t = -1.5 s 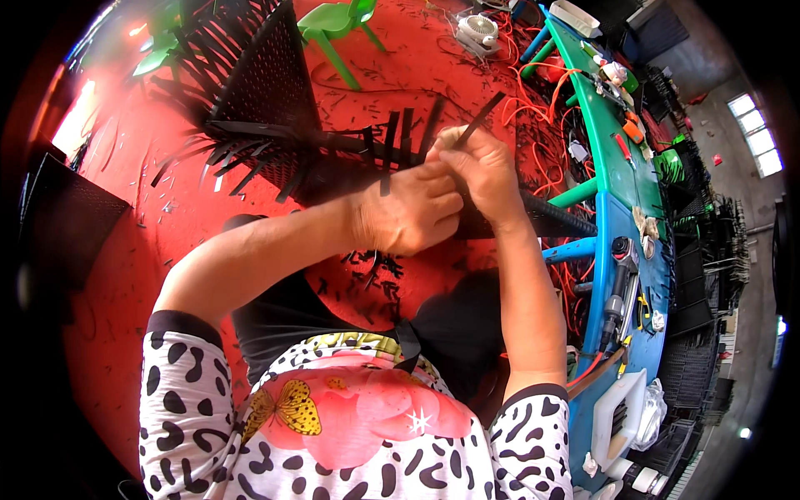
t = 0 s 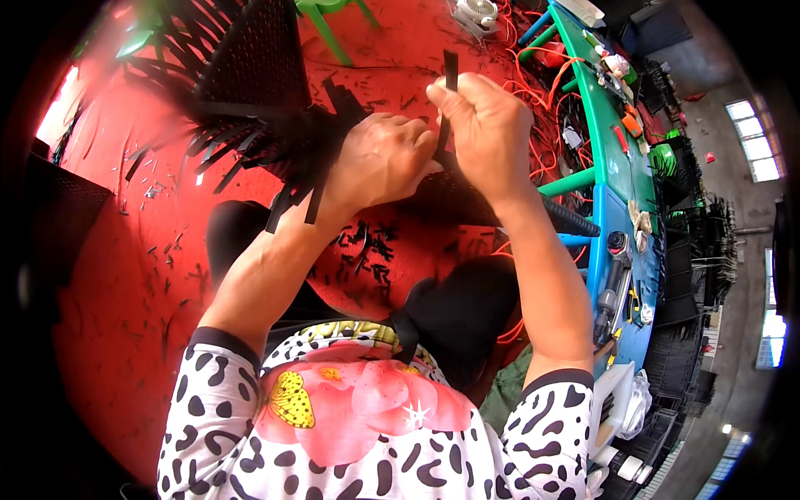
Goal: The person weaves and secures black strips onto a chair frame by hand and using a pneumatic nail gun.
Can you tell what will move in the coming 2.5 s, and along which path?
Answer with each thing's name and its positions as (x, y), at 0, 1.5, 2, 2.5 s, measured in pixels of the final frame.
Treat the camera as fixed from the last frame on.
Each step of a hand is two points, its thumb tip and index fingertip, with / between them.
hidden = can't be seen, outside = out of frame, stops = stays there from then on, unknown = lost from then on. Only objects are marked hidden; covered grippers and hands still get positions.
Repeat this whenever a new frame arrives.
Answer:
short flat black weaving strip: (448, 100) (449, 120) (449, 121) (443, 124)
left hand: (434, 164)/(424, 142) (430, 156)/(432, 116) (432, 153)/(434, 115) (425, 158)/(427, 119)
right hand: (433, 87)/(444, 96) (449, 112)/(443, 109) (441, 115)/(440, 113) (434, 124)/(433, 119)

